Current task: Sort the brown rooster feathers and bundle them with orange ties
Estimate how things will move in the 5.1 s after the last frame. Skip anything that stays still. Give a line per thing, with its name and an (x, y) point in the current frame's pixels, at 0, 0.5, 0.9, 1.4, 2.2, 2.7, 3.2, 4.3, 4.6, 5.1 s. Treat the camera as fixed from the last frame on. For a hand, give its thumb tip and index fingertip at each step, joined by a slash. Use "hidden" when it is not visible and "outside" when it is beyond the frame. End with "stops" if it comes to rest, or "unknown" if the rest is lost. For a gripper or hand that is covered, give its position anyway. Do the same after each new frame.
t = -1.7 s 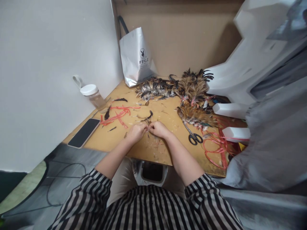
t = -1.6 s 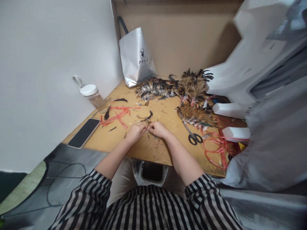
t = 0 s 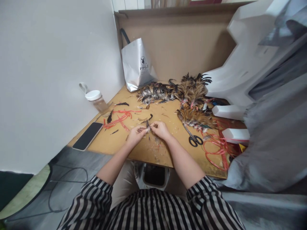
small bunch of brown feathers: (148, 125) (154, 114) (163, 112) (158, 112) (159, 114) (158, 115) stops
left hand: (148, 130)/(147, 130) (150, 119)/(150, 119) (159, 119)/(159, 117) (158, 121)/(156, 120) (156, 120)/(155, 120) (157, 121)/(155, 121) (156, 121)/(154, 121) (154, 119)/(152, 120) (157, 122)/(154, 121) (156, 124)/(155, 122)
right hand: (152, 127)/(150, 128) (161, 115)/(160, 115) (161, 115)/(161, 117) (158, 117)/(159, 119) (158, 119)/(159, 121) (158, 121)/(159, 123) (157, 121)/(157, 122) (155, 120)/(156, 120) (157, 120)/(157, 120) (157, 121)/(159, 122)

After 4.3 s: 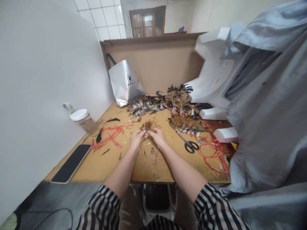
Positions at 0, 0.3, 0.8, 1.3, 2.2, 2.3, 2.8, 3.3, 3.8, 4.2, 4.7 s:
small bunch of brown feathers: (148, 127) (149, 126) (149, 127) (145, 125) (146, 125) (146, 125) (147, 126) (149, 126) (170, 125) (185, 124) (185, 124)

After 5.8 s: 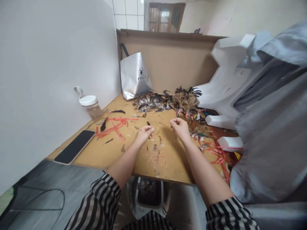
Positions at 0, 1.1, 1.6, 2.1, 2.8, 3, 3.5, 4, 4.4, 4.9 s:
handful of mixed brown and grey feathers: hidden hidden (148, 99) (150, 108) (154, 127) (148, 139) (148, 139) (148, 139) (146, 139) (147, 133)
right hand: (171, 121)/(171, 124) (136, 100)/(144, 96) (145, 100)/(147, 100) unknown

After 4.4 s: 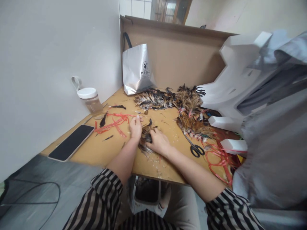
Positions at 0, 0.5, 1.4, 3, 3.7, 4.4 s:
handful of mixed brown and grey feathers: (148, 137) (151, 132) (160, 126) stops
right hand: (148, 142)/(150, 133) (149, 136)/(151, 128) (165, 121)/(164, 121) (169, 124)/(165, 124) (167, 125)/(164, 125) (158, 132)/(158, 133)

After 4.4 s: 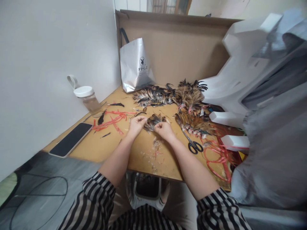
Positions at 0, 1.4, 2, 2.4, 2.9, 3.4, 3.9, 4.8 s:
thin tuft of brown feathers: hidden (152, 124) (151, 124) (152, 124) (143, 112) (135, 113) (152, 122) (153, 121)
left hand: (147, 119)/(147, 119) (154, 127)/(153, 128) (152, 124)/(151, 125) (154, 126)/(153, 126) (143, 116)/(142, 119) (138, 116)/(134, 110) (151, 123)/(153, 124) (155, 126)/(153, 126)
right hand: (155, 128)/(154, 130) (155, 123)/(156, 126) (158, 120)/(160, 124) (157, 120)/(160, 124) (156, 131)/(157, 133) (158, 135)/(157, 136) (158, 122)/(159, 124) (153, 123)/(154, 124)

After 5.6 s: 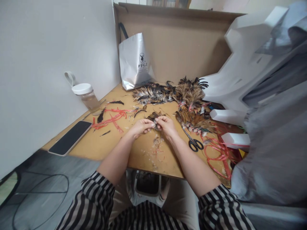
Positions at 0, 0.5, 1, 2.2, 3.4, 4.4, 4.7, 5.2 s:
thin tuft of brown feathers: (154, 121) (146, 115) (152, 120) (153, 119) (141, 110) (153, 118) stops
left hand: (154, 124)/(154, 126) (148, 117)/(147, 119) (152, 121)/(152, 122) (154, 123)/(152, 122) (143, 115)/(141, 112) (153, 123)/(151, 120) (155, 124)/(153, 123) (155, 126)/(154, 126)
right hand: (156, 119)/(157, 121) (155, 130)/(156, 131) (155, 120)/(155, 122) (155, 120)/(155, 121) (149, 130)/(149, 132) (154, 120)/(154, 121) (154, 120)/(156, 122) (153, 121)/(155, 124)

